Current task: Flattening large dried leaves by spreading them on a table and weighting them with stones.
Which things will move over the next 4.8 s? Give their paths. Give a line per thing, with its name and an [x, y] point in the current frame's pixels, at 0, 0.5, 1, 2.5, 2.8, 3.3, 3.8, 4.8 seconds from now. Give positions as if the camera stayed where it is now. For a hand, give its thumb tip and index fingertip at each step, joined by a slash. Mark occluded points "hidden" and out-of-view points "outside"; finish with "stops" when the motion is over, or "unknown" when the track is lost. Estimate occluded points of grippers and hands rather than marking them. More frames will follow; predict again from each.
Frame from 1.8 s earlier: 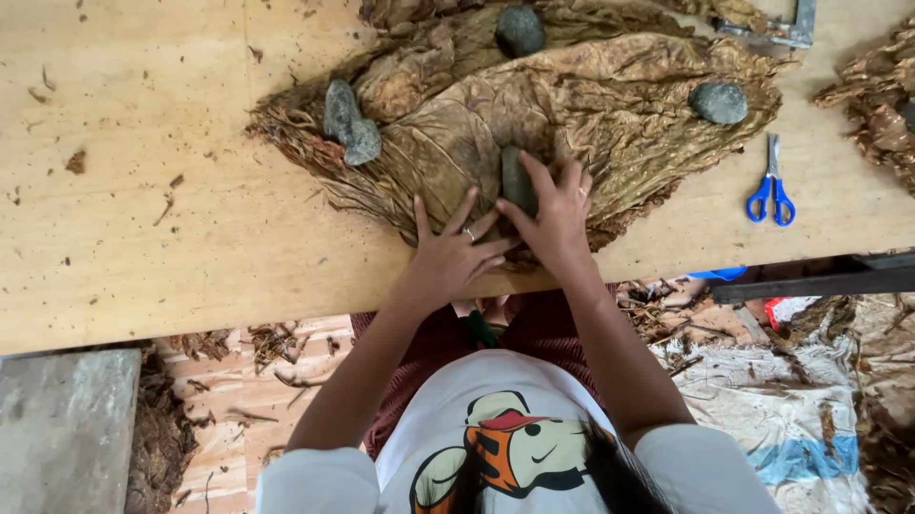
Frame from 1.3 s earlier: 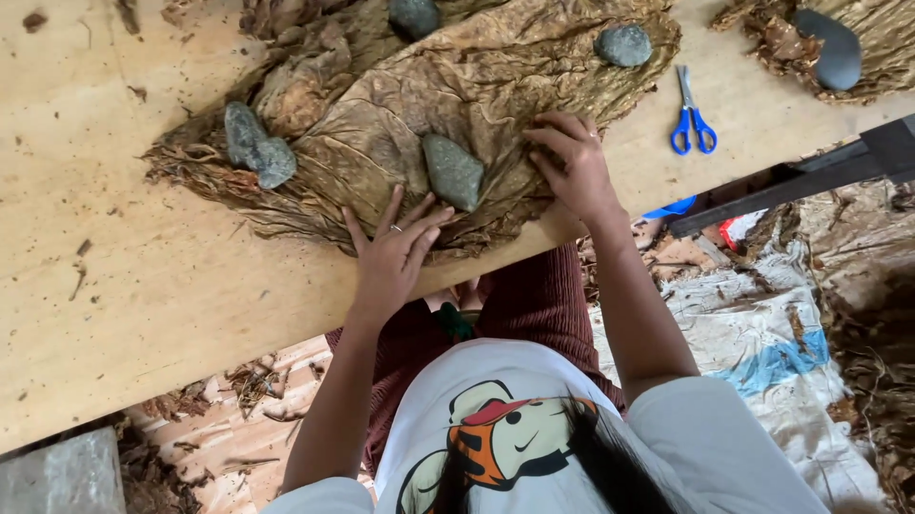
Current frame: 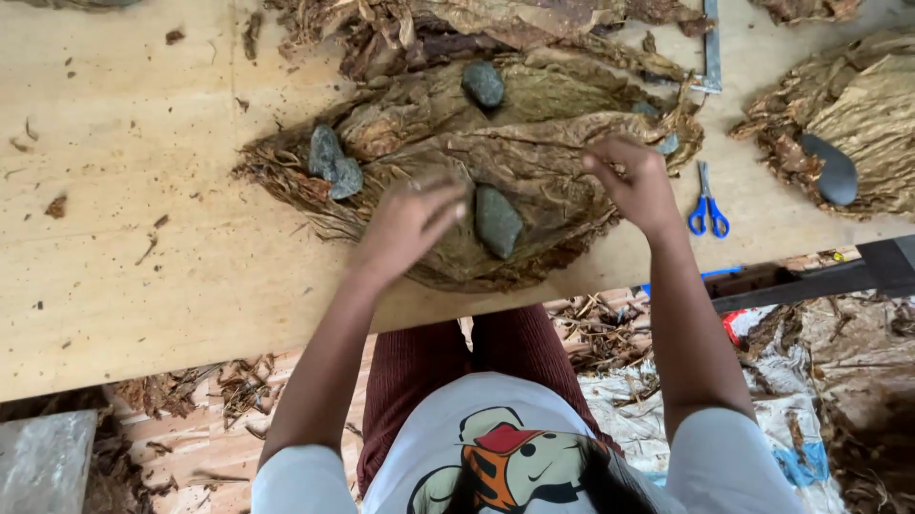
dark speckled oval stone: [483, 84] [477, 74] hidden [523, 193] stops
large golden-brown dried leaf: [493, 171] [494, 163] [487, 161] [537, 127] [551, 122] [564, 121] [601, 125] [614, 152]
left hand: [462, 210]/[477, 190] [490, 153]/[488, 127] [522, 136]/[490, 150] [581, 70]/[590, 46] [619, 68]/[620, 55] outside/[585, 7] [746, 46]/[725, 62] [758, 82]/[772, 79]
right hand: [583, 155]/[578, 153] [471, 93]/[479, 56] unknown

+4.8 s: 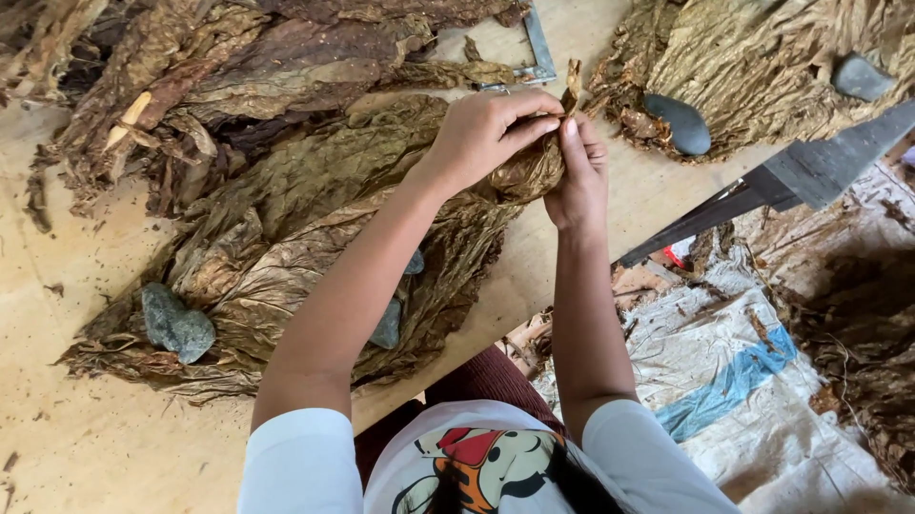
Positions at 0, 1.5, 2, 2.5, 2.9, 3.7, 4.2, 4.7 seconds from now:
large golden-brown dried leaf: [443, 228] [451, 208] [383, 212] [395, 216] [378, 203] [377, 203] [348, 214] [342, 212]
right hand: [572, 124]/[558, 118] [556, 176]/[558, 187] [501, 182]/[516, 164] [480, 194]/[496, 187] [495, 195]/[512, 189] [397, 170]/[414, 105] [394, 172]/[400, 112] [379, 169]/[378, 138]

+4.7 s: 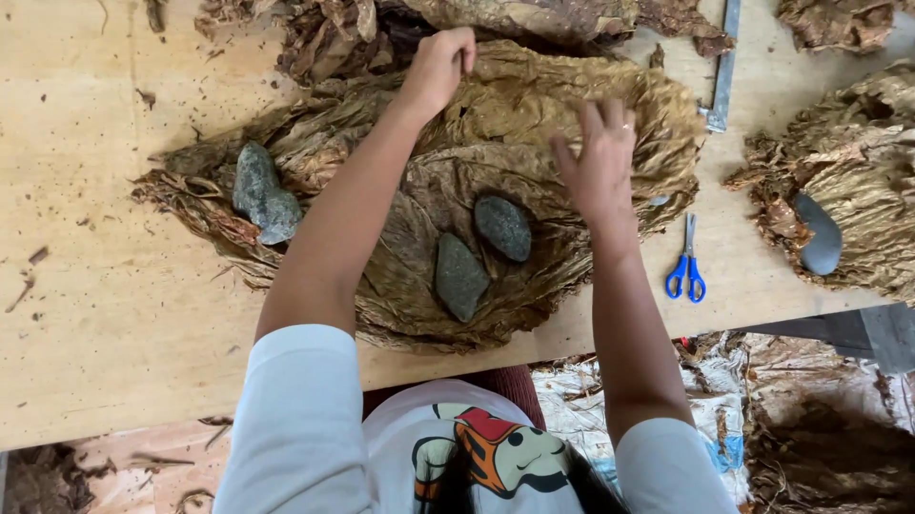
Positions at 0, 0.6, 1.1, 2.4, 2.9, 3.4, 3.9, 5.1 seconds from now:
dark speckled oval stone: [502, 227] [534, 147] [470, 78] [464, 79] [459, 83] [431, 96] [428, 102] hidden
large golden-brown dried leaf: [465, 160] [453, 166] [446, 162] [433, 174] [444, 172] [426, 174] [428, 173] [442, 204]
left hand: [455, 57]/[469, 65] [469, 102]/[460, 54] [443, 76]/[456, 30] [390, 93]/[392, 76] [433, 108]/[406, 112] [348, 110]/[345, 107] [341, 127]/[335, 130] [371, 213]/[386, 213]
right hand: [544, 142]/[562, 111] [507, 157]/[532, 102] [457, 90]/[484, 48] [451, 94]/[472, 51] [447, 104]/[455, 53] [425, 119]/[416, 69] [420, 129]/[408, 76] unknown

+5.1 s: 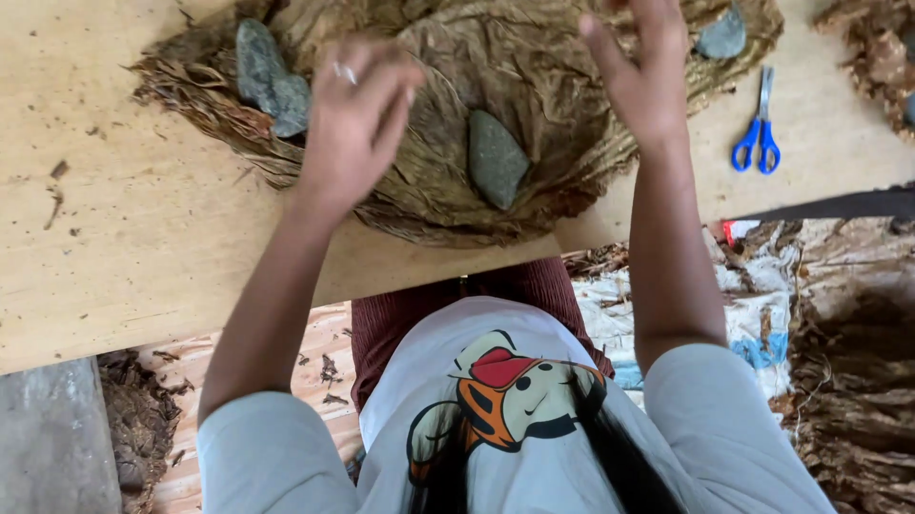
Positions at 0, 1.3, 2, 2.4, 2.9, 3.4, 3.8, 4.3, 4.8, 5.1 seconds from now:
dark angular stone: [496, 158] [734, 174] [694, 147] [667, 156] [633, 155] [553, 135] [511, 166] [533, 175] stops
large golden-brown dried leaf: [479, 57] [508, 67] [507, 61] [504, 77] [489, 86] [494, 54] [493, 53] [523, 61] [525, 42] [486, 53]
left hand: [395, 78]/[413, 73] [594, 140]/[590, 133] [515, 192]/[532, 168] [497, 234]/[505, 231] [486, 238]/[512, 206] [529, 272]/[525, 226] [522, 269]/[519, 231] [523, 133]/[526, 95] [518, 62]/[513, 53] [531, 69]/[537, 39]

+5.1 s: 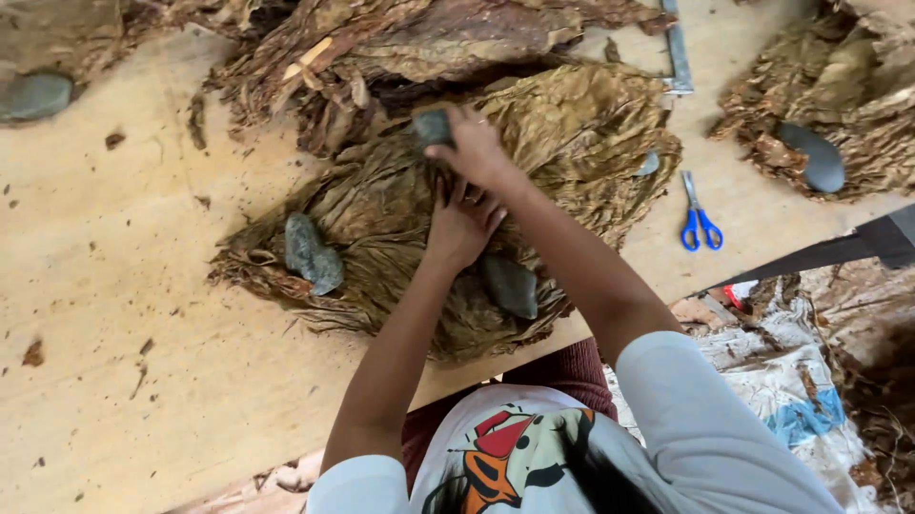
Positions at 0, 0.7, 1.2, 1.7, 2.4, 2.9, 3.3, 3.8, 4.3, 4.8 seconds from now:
dark speckled oval stone: [433, 127] [452, 118] [454, 129] stops
light gray rounded stone: [648, 163] [648, 163] [648, 163] [640, 164] [723, 126] [610, 144] [616, 149] stops
large golden-brown dried leaf: [465, 207] [474, 193] [517, 207] [505, 203] [480, 213] [493, 207] [518, 211] [538, 213] [515, 219] [497, 213]
left hand: [501, 211]/[501, 189] [506, 209]/[506, 184] [547, 185]/[549, 159] [644, 201]/[638, 125] [661, 212]/[653, 177] [686, 260]/[674, 252] [621, 102]/[594, 100] [676, 67]/[675, 65] [638, 87]/[641, 81] [542, 94]/[550, 82]
right hand: [431, 154]/[445, 113] [455, 138]/[472, 87] [654, 126]/[651, 125] [627, 180]/[638, 145] [692, 138]/[735, 122] [607, 156]/[626, 122] [650, 128]/[669, 132] [693, 97]/[719, 94] [686, 115]/[689, 99] [686, 107]/[693, 101]

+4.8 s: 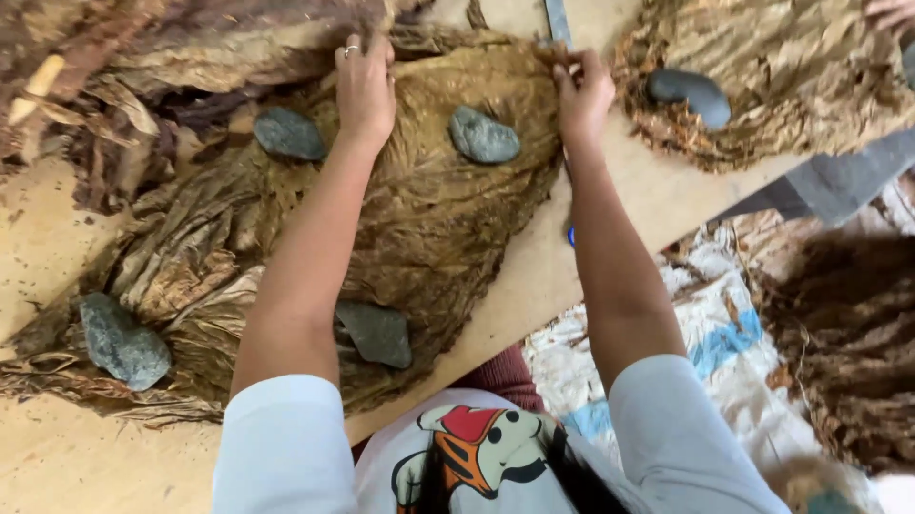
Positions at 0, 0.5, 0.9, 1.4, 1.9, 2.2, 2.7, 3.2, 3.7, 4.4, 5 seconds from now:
dark angular stone: [375, 334] [375, 334] [375, 334] [362, 363] [366, 371] [488, 323] [502, 281] [421, 321] [429, 311] stops
lobed speckled gray stone: [123, 343] [123, 343] [123, 343] [123, 343] [123, 343] [123, 343] [123, 343] [123, 343] [123, 343] [123, 343] [88, 349]
large golden-brown dried leaf: [372, 221] [336, 217] [335, 217] [328, 248] [328, 248] [321, 246] [323, 239] [311, 261] [303, 265] [298, 281] [267, 296]
left hand: [384, 76]/[386, 63] [490, 220]/[496, 208] [502, 276]/[516, 252] [326, 336]/[332, 322] [341, 389]/[331, 371] [447, 365]/[437, 338] [460, 368]/[460, 367] [375, 418]/[370, 399] [269, 413]/[226, 400] [182, 391]/[165, 394] [118, 440]/[59, 456]
right hand: [562, 72]/[568, 65] [473, 160]/[484, 111] [464, 156]/[482, 105] [384, 351]/[384, 310] [389, 365]/[385, 312] [522, 314]/[487, 290] [544, 297]/[507, 281] [413, 350]/[422, 301] [324, 463]/[303, 413] outside/[201, 463] [118, 399]/[61, 361]

